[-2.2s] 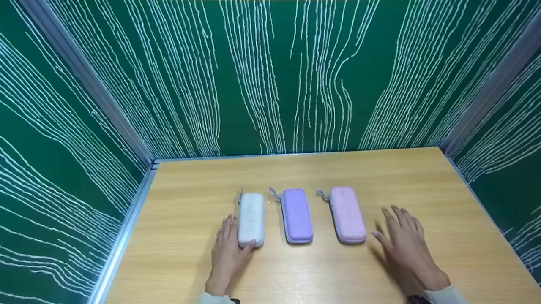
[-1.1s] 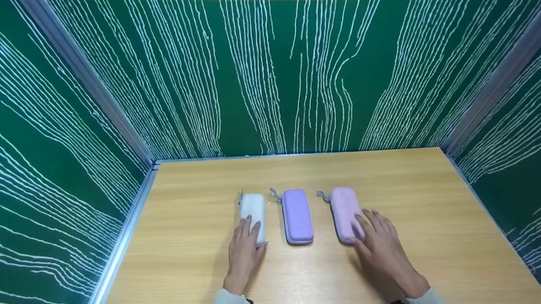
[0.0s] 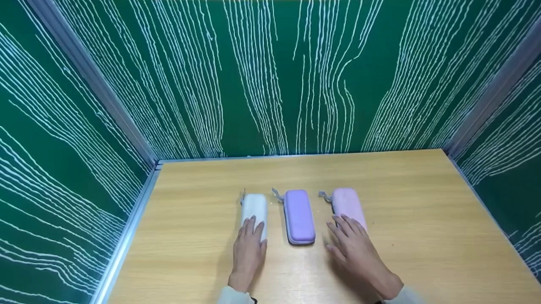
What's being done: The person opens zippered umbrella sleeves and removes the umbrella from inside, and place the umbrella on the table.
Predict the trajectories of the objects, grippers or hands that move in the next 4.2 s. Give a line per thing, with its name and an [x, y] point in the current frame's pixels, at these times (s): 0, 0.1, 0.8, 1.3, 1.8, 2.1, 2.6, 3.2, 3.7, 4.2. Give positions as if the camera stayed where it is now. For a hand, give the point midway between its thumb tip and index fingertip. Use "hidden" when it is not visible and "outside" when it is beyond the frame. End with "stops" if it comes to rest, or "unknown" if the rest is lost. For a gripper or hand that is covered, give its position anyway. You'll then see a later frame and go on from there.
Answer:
right hand: [339, 232] [338, 232] [328, 232] [319, 227] [307, 218] [300, 214] [294, 210] [288, 211] [287, 208] [284, 206]

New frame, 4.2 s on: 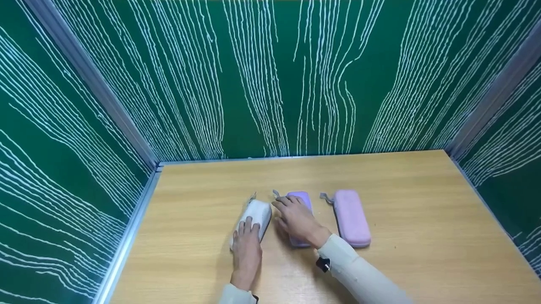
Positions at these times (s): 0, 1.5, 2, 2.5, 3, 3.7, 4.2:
left hand: [268, 230] [263, 232] [262, 234] stops
right hand: [285, 208] [280, 205] [276, 205] [276, 207] [277, 208] [273, 210] [272, 210]

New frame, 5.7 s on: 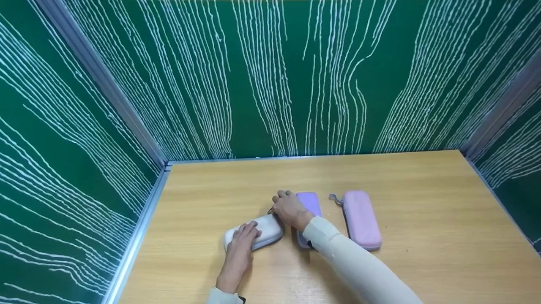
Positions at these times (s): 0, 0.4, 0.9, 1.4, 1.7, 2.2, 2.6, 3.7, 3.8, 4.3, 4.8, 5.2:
right hand: [290, 209] [292, 210] [295, 213] [298, 218] [298, 219] [300, 223] [300, 225] [298, 227] [298, 227] [296, 229] stops

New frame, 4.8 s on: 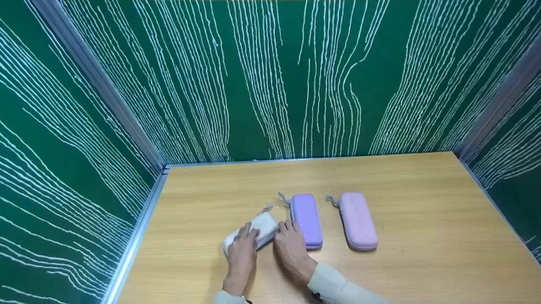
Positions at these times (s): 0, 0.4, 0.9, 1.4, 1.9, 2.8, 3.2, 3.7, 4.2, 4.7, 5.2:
right hand: [290, 232] [291, 233] [287, 234] [286, 234] [288, 232] [285, 235] [283, 237] [284, 237] [286, 235] [284, 239] [285, 242]

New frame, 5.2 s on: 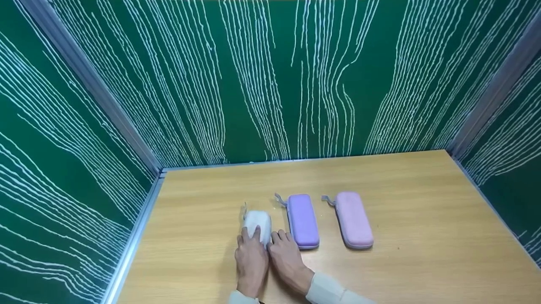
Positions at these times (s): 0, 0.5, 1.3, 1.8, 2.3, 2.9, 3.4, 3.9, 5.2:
left hand: [271, 232] [271, 231] [274, 244] [273, 249] [274, 246] [274, 243] stops

